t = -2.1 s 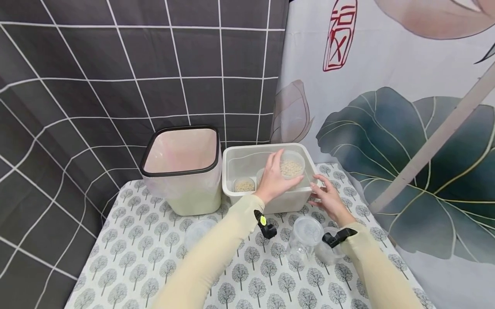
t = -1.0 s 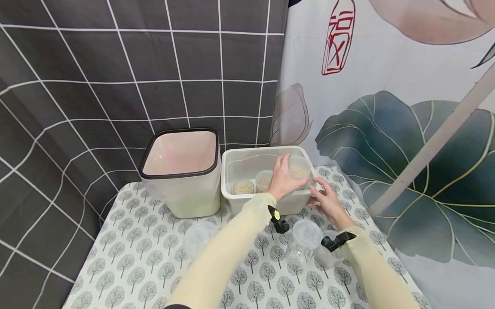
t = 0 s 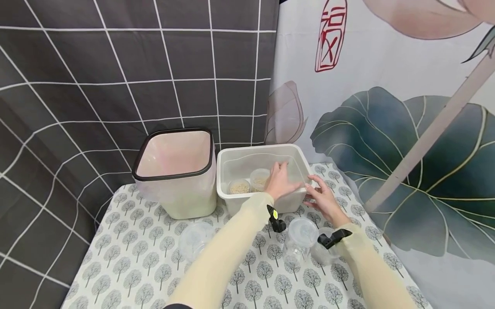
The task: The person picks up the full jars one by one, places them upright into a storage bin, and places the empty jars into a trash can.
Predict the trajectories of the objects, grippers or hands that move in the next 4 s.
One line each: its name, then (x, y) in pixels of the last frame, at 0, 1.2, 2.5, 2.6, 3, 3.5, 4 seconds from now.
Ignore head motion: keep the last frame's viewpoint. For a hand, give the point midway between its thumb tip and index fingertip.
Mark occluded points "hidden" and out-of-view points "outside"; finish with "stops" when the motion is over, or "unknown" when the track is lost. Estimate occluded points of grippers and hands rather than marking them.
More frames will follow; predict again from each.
left hand: (299, 172) (292, 174) (273, 180) (271, 180) (259, 182) (243, 180) (219, 179)
right hand: (311, 180) (311, 180) (317, 185) (319, 186) (324, 192) (328, 200) (332, 213)

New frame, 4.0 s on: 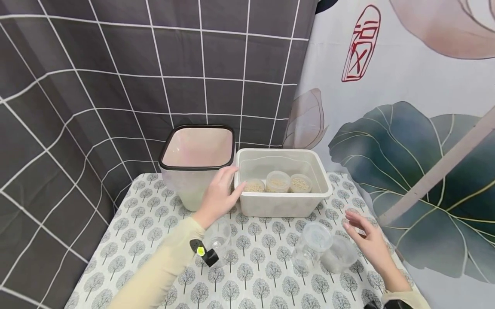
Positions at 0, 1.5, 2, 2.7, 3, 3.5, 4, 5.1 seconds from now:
short empty frosted plastic jar: (339, 254) (339, 254) (337, 254) (337, 253) (337, 252) (345, 248) (352, 236) (346, 202)
left hand: (244, 176) (178, 160) (176, 161) stops
right hand: (350, 220) (348, 249) (343, 251) (340, 251) (341, 251) (352, 245) (360, 236) (356, 203)

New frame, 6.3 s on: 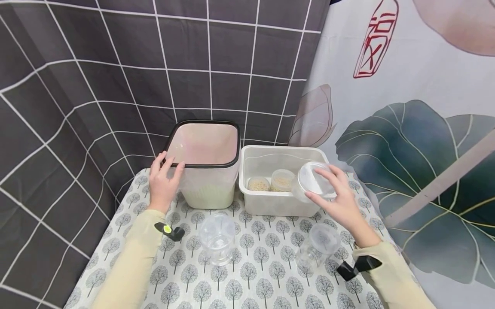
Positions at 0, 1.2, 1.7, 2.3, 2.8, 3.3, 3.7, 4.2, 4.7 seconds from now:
short empty frosted plastic jar: (311, 182) (273, 164) (258, 154) (238, 147) (225, 140) (217, 142) (215, 148) hidden hidden
right hand: (315, 183) (274, 167) (260, 157) (236, 146) (223, 138) (214, 142) (214, 149) (217, 155) (223, 157)

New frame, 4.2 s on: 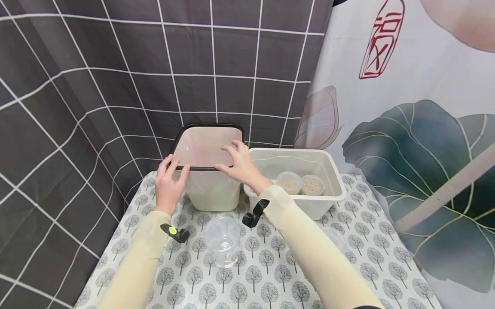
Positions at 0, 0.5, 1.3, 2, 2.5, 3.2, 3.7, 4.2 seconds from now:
right hand: (221, 157) (227, 159) (240, 164) (256, 172) (270, 181) (287, 192) (302, 200) (316, 207)

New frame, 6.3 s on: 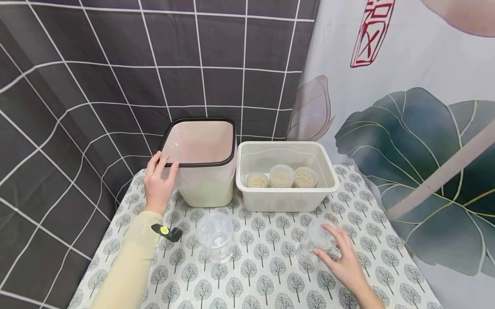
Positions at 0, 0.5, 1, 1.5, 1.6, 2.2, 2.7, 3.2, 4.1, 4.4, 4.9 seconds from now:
tall empty clear lidded jar: (316, 243) (316, 242) (316, 240) (312, 231) (310, 229) (300, 220) (295, 204) (290, 186) (268, 168) (262, 159) (251, 149)
right hand: (322, 240) (323, 240) (323, 237) (321, 228) (319, 227) (312, 216) (306, 202) (301, 184) (276, 163) (269, 158) (258, 147)

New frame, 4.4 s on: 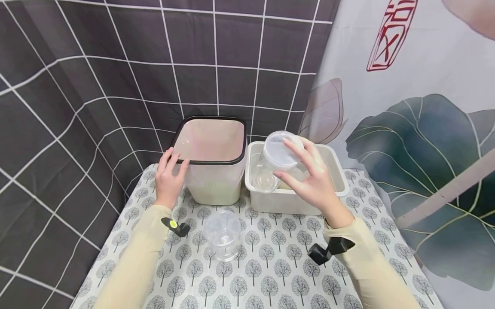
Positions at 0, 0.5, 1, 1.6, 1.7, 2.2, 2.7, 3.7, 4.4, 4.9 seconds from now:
tall empty clear lidded jar: (277, 160) (266, 149) (256, 134) (242, 124) (241, 123) (235, 133) (228, 149) (226, 155) stops
right hand: (284, 159) (272, 147) (261, 131) (246, 120) (246, 119) (238, 132) (235, 152) (248, 173) (250, 190) (241, 205)

